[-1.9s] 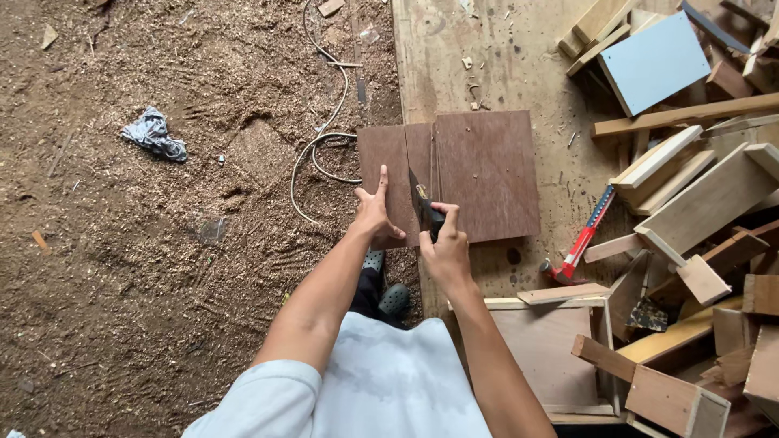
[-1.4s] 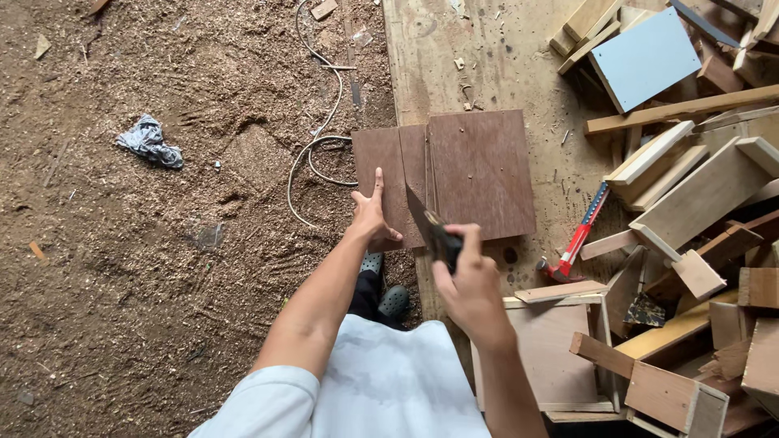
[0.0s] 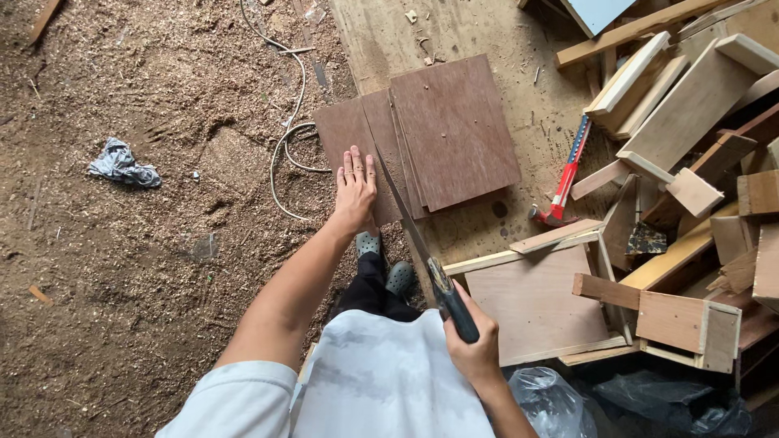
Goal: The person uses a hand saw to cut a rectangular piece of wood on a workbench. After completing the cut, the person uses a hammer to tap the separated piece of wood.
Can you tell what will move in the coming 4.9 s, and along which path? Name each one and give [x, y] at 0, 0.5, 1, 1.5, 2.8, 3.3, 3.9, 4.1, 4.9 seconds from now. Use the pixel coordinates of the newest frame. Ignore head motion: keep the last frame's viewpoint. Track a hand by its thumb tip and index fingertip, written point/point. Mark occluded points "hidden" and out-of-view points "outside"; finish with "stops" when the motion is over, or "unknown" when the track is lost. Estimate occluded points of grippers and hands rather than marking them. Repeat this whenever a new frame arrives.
hand saw with black handle: [426, 258] [402, 203] [412, 226] [437, 282] [391, 165] [432, 277] [432, 280] [425, 256] [417, 221]
left hand: [373, 235]/[365, 156] [368, 236]/[365, 163] [363, 207]/[366, 161] [362, 210]/[367, 166] [367, 205]/[372, 164] [368, 195]/[372, 157] [360, 208]/[370, 167] stops
right hand: [449, 316]/[452, 280] [408, 245]/[415, 215] [427, 272]/[427, 241] [461, 346]/[463, 310] [403, 200]/[399, 178] [455, 342]/[455, 305] [453, 343]/[456, 305] [441, 304]/[442, 273] [430, 270]/[423, 241]

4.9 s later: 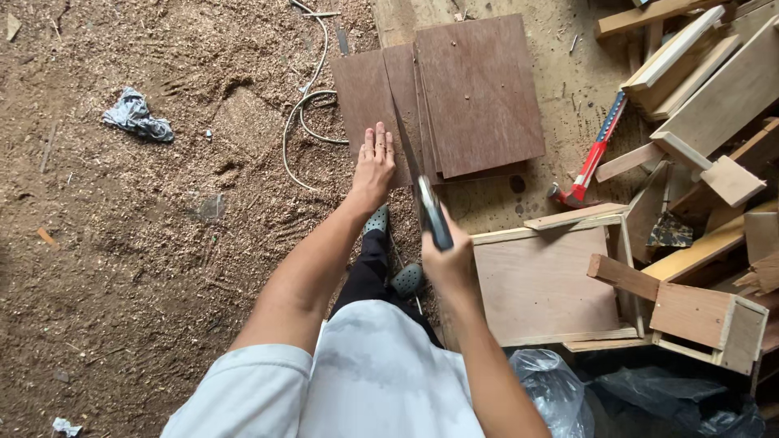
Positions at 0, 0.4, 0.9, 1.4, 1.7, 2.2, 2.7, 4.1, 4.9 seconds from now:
hand saw with black handle: [421, 185] [423, 212] [405, 152] [444, 247] [414, 137] [446, 255] [417, 161] [409, 148] [411, 149]
right hand: [430, 237]/[426, 207] [433, 274]/[442, 244] [413, 187]/[411, 168] [467, 319]/[473, 280] [425, 174]/[422, 159] [465, 330]/[473, 293] [427, 203]/[427, 174] [416, 186]/[414, 170] [419, 188]/[415, 168]

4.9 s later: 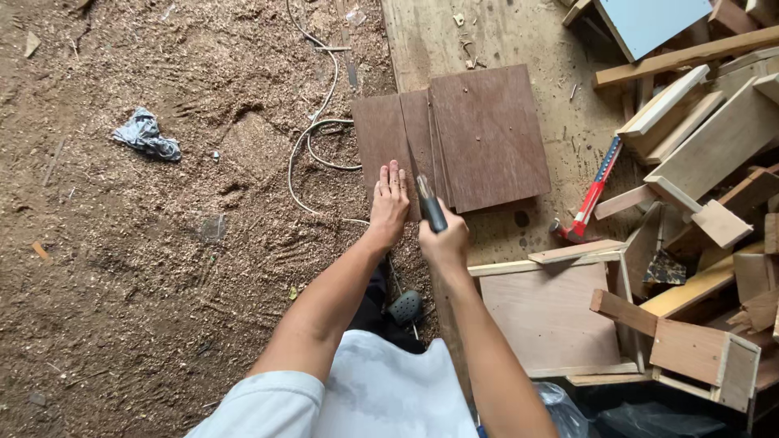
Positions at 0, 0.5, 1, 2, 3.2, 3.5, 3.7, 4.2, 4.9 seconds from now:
hand saw with black handle: [422, 186] [450, 275] [423, 178] [422, 184] [431, 217] [420, 189] [428, 211] [420, 190] [426, 198]
right hand: [427, 223]/[424, 204] [471, 347]/[475, 308] [434, 199]/[433, 193] [426, 213]/[436, 193] [441, 249]/[452, 237] [427, 215]/[440, 199] [434, 244]/[448, 222] [430, 206]/[442, 184] [440, 215]/[454, 192]

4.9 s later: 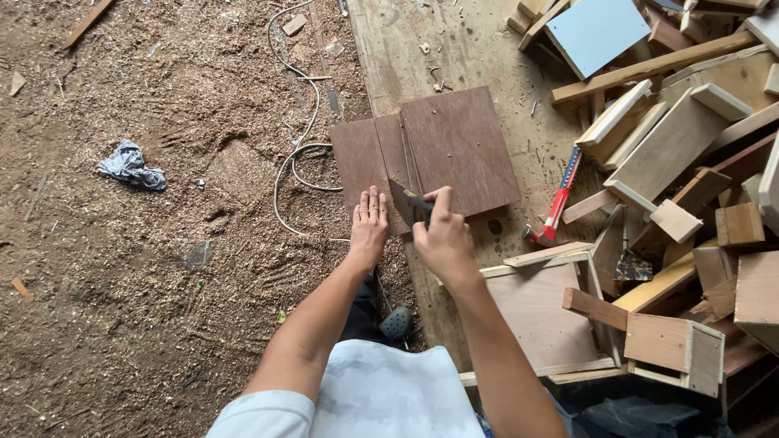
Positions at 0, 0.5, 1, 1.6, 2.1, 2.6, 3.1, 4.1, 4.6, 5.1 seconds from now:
hand saw with black handle: [409, 204] [434, 232] [404, 203] [416, 215] [436, 237] [404, 200] [434, 240] [416, 217] [424, 229] [403, 206]
right hand: [423, 220]/[435, 198] [455, 261]/[466, 237] [409, 220]/[420, 202] [433, 238]/[446, 213] [460, 277]/[470, 254] [412, 220]/[424, 202] [465, 276]/[480, 248] [432, 238]/[442, 216] [447, 267]/[458, 242] [411, 223]/[422, 204]

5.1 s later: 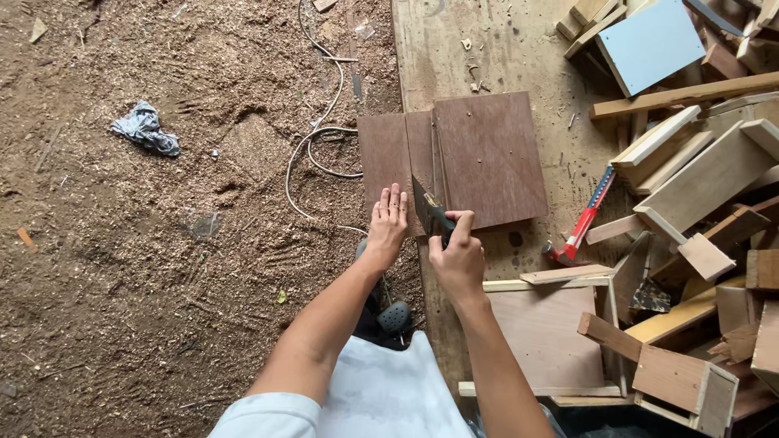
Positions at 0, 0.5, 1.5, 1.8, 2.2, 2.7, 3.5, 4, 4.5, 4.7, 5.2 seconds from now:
hand saw with black handle: [428, 208] [453, 244] [430, 205] [440, 223] [454, 244] [437, 233] [428, 218] [432, 218] [437, 219] [445, 225] [458, 241]
left hand: [392, 225]/[402, 191] [392, 227]/[403, 188] [391, 224]/[404, 187] [392, 222]/[404, 188] [390, 221]/[403, 187] [392, 222]/[403, 192] [393, 230]/[399, 195] [388, 231]/[400, 194] [416, 224]/[415, 177] [398, 253]/[410, 182] [394, 221]/[412, 183]
right hand: [434, 227]/[449, 209] [472, 284]/[490, 261] [433, 235]/[449, 216] [447, 254]/[463, 234] [469, 284]/[488, 258] [446, 264]/[463, 241] [433, 247]/[448, 229] [441, 243]/[456, 221] [433, 245]/[445, 227] [439, 250]/[451, 228] [468, 287]/[476, 257]

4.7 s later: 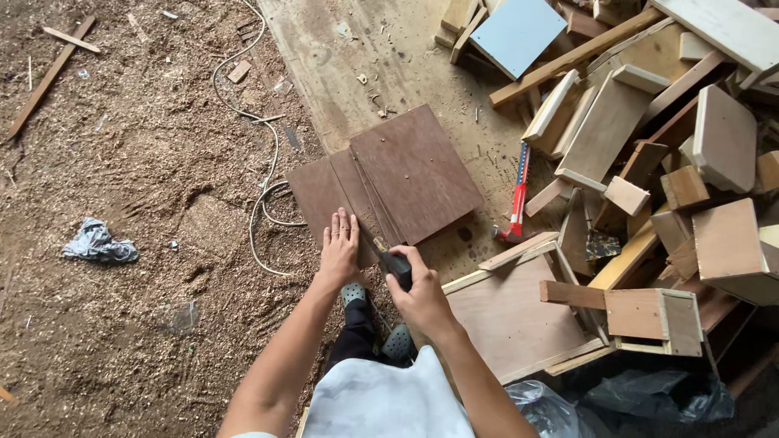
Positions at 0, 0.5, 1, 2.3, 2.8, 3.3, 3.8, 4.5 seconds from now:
hand saw with black handle: [382, 251] [401, 259] [392, 265] [369, 235] [404, 296] [389, 259] [370, 232] [380, 253]
left hand: [364, 286]/[350, 217] [350, 257]/[352, 216] [348, 259]/[350, 220] [344, 260]/[351, 224] [342, 250]/[353, 220] [346, 258]/[357, 224] [352, 259]/[356, 227] [345, 260]/[355, 227]
right hand: [385, 275]/[389, 251] [425, 299]/[423, 267] [413, 307]/[413, 272] [384, 261]/[387, 232] [434, 347]/[432, 307] [408, 301]/[410, 265] [382, 251]/[387, 224] [398, 284]/[400, 250]

